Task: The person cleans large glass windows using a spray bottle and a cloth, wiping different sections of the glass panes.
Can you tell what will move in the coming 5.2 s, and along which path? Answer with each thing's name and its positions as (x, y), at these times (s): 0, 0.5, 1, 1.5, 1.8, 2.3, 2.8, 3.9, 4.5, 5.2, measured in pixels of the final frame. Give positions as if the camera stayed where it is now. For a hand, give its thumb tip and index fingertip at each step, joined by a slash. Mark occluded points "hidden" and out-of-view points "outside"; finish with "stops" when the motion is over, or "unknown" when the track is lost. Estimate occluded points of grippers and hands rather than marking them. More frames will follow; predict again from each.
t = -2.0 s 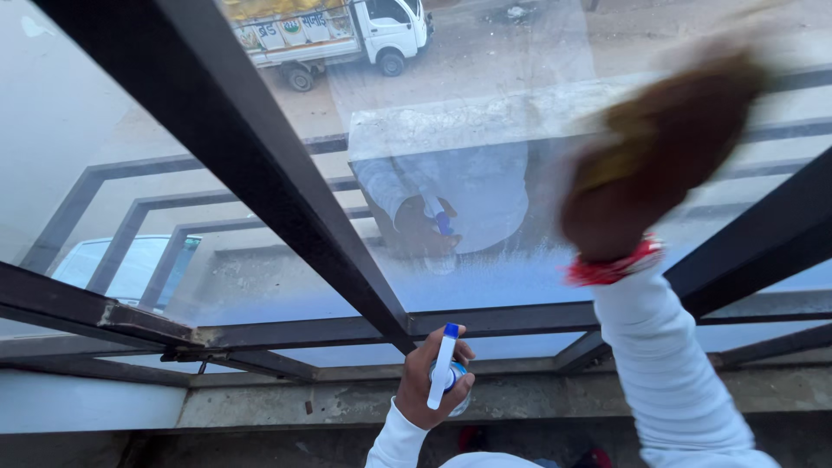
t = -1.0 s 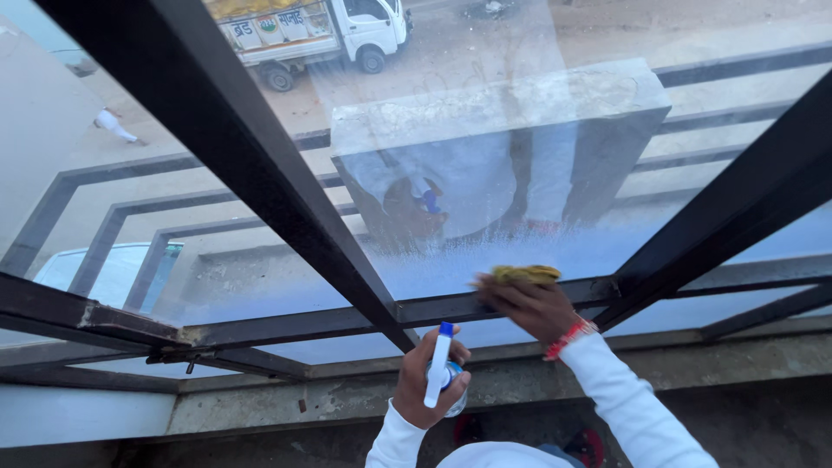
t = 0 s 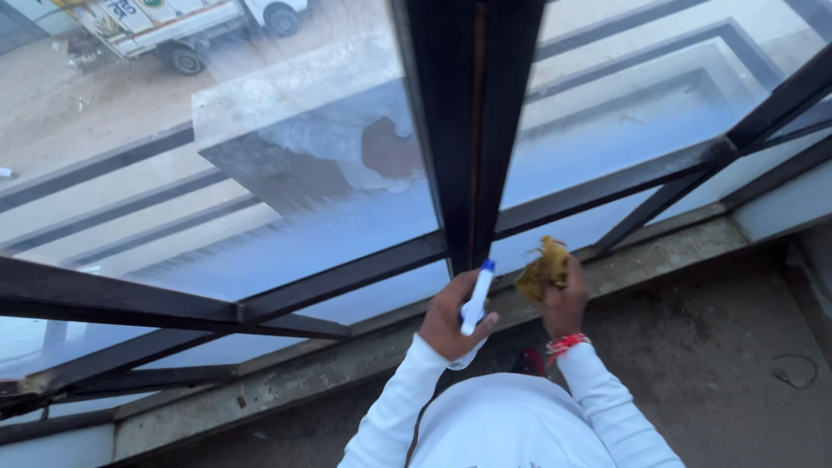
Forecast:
clear spray bottle with white and blue trigger: (469, 320) (511, 337) (496, 341) (462, 333) (482, 316) (536, 305) (482, 331) (488, 310) (475, 318) (424, 346)
yellow cloth: (543, 269) (576, 331) (552, 336) (563, 323) (600, 274) (689, 148) (501, 227) (699, 151) (524, 224) (433, 247)
left hand: (491, 318)/(482, 275) (531, 339)/(538, 312) (516, 344)/(521, 323) (480, 325)/(478, 310) (498, 309)/(492, 294) (548, 297)/(537, 273) (494, 319)/(482, 295) (502, 304)/(495, 271) (489, 309)/(479, 279) (435, 337)/(419, 307)
right hand: (547, 272)/(555, 253) (578, 326)/(580, 316) (552, 332)/(554, 324) (573, 310)/(571, 299) (634, 266)/(619, 250) (666, 155)/(677, 148) (515, 238)/(507, 221) (687, 170)/(699, 157) (526, 238)/(529, 224) (455, 263)/(442, 252)

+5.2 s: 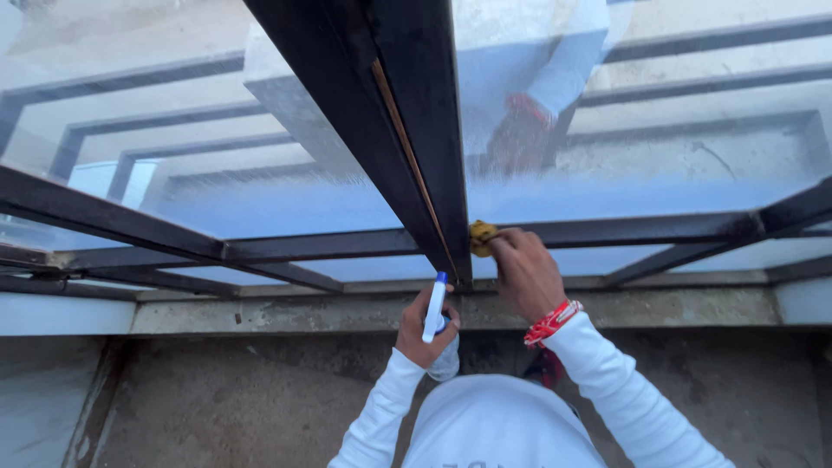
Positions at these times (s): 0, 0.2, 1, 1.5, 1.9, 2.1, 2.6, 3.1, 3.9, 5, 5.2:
clear spray bottle with white and blue trigger: (441, 328) (437, 328) (438, 334) (435, 340) (438, 342) (436, 339) (461, 311) (491, 276) (522, 233) (547, 190) (551, 180)
yellow cloth: (484, 237) (479, 245) (479, 236) (479, 237) (491, 109) (506, 109) outside outside hidden hidden hidden
left hand: (455, 323)/(450, 290) (453, 322)/(447, 289) (454, 329)/(447, 292) (452, 335)/(444, 298) (454, 338)/(447, 299) (454, 333)/(446, 295) (476, 307)/(468, 269) (506, 274)/(498, 237) (543, 228)/(535, 182) (566, 190)/(565, 144) (574, 181)/(570, 128)
right hand: (501, 260)/(491, 245) (489, 268)/(477, 245) (488, 250)/(495, 216) (486, 262)/(486, 229) (517, 161)/(498, 119) (515, 158)/(500, 123) (651, 67)/(720, 32) outside unknown

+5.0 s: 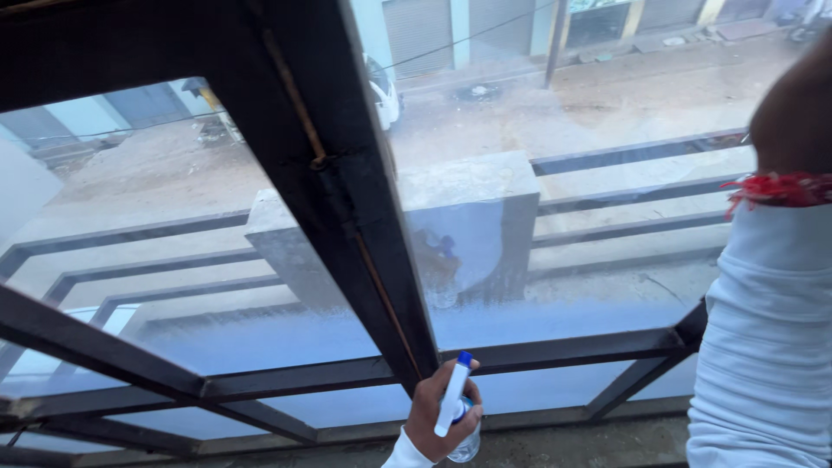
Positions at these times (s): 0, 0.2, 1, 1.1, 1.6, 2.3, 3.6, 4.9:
clear spray bottle with white and blue trigger: (459, 411) (464, 399) (504, 396) (497, 397) (488, 430) outside outside outside
yellow cloth: hidden hidden (641, 128) (760, 101) (547, 340) (503, 397) outside (368, 348)
left hand: (476, 411)/(473, 364) (484, 400)/(477, 347) (525, 396)/(499, 325) (519, 398)/(494, 330) (509, 421)/(483, 379) outside outside outside

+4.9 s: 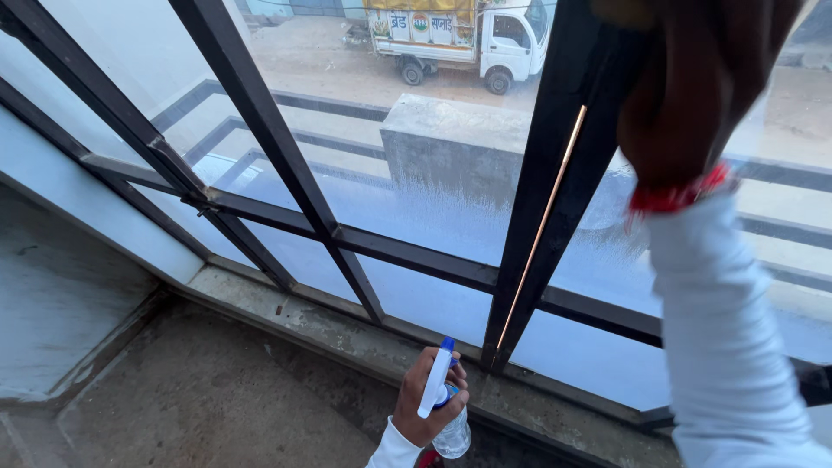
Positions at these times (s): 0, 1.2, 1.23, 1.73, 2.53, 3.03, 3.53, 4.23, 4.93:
clear spray bottle with white and blue trigger: (443, 396) (449, 391) (448, 392) (445, 392) (430, 385) (417, 393) (426, 407) (440, 405) (438, 396)
yellow cloth: (627, 13) (683, 94) (660, 126) (603, 241) (685, 57) (594, 65) (629, 140) (536, 214) (501, 394)
left hand: (467, 393)/(457, 357) (469, 389)/(460, 350) (469, 389)/(460, 350) (467, 389)/(459, 341) (435, 365)/(442, 322) (418, 374)/(429, 333) (429, 390)/(437, 345) (445, 392)/(457, 348) (441, 389)/(458, 340)
right hand: (669, 53)/(659, 10) (624, 126)/(625, 96) (610, 151)/(611, 124) (580, 253)/(577, 230) (659, 107)/(660, 89) (551, 98)/(551, 85) (575, 166)/(577, 148) (541, 229)/(551, 205) (513, 400)/(504, 395)

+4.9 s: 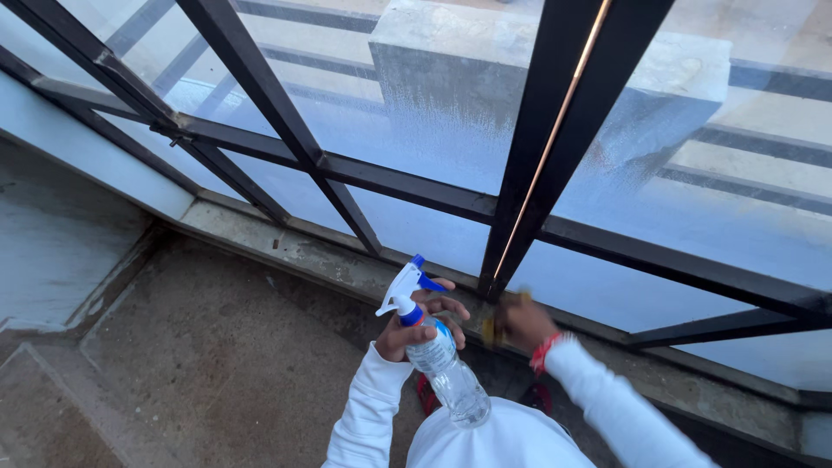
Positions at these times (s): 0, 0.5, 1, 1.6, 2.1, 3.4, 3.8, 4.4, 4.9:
clear spray bottle with white and blue trigger: (429, 341) (428, 345) (424, 343) (413, 344) (410, 323) (432, 297) (447, 265) (368, 221) (308, 185)
yellow cloth: (497, 325) (484, 372) (481, 354) (571, 115) (501, 252) (518, 299) (509, 261) (502, 166) (386, 119)
left hand: (432, 335)/(452, 284) (436, 339)/(450, 298) (431, 337)/(451, 286) (420, 334)/(440, 287) (427, 327)/(442, 278) (458, 305)/(458, 263) (470, 270)/(464, 235) (388, 226)/(393, 192) (325, 193)/(337, 162)
right hand: (508, 331)/(500, 326) (504, 371)/(495, 365) (487, 353)/(482, 349) (544, 140)/(537, 127) (512, 273)/(507, 255) (546, 260)/(536, 274) (519, 263)/(517, 249) (479, 170)/(482, 143) (370, 131)/(365, 109)

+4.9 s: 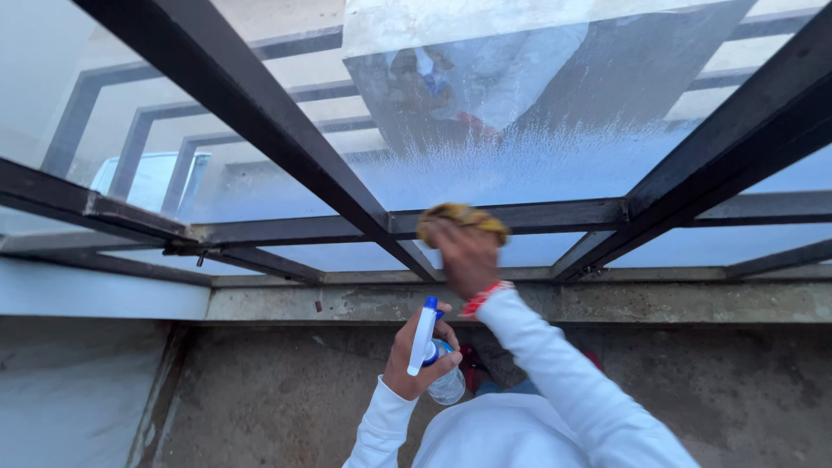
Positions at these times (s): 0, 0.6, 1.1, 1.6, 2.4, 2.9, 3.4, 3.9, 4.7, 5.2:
clear spray bottle with white and blue trigger: (434, 355) (433, 364) (448, 359) (478, 350) (532, 340) (538, 335) (548, 348) (503, 347) (541, 328) (583, 321)
yellow cloth: (462, 222) (514, 227) (528, 207) (640, 139) (694, 38) outside outside outside outside (760, 135)
left hand: (460, 358)/(448, 309) (457, 368)/(447, 319) (473, 363)/(459, 312) (509, 358)/(501, 305) (562, 345)/(547, 293) (570, 338)/(548, 286) (578, 350)/(555, 293) (533, 345)/(508, 292) (572, 328)/(554, 274) (623, 324)/(602, 266)
right hand: (447, 243)/(433, 222) (482, 241)/(477, 225) (517, 225)/(507, 214) (630, 142)/(632, 130) (668, 73)/(674, 66) (693, 21)/outside outside outside outside (720, 159)/(696, 146)

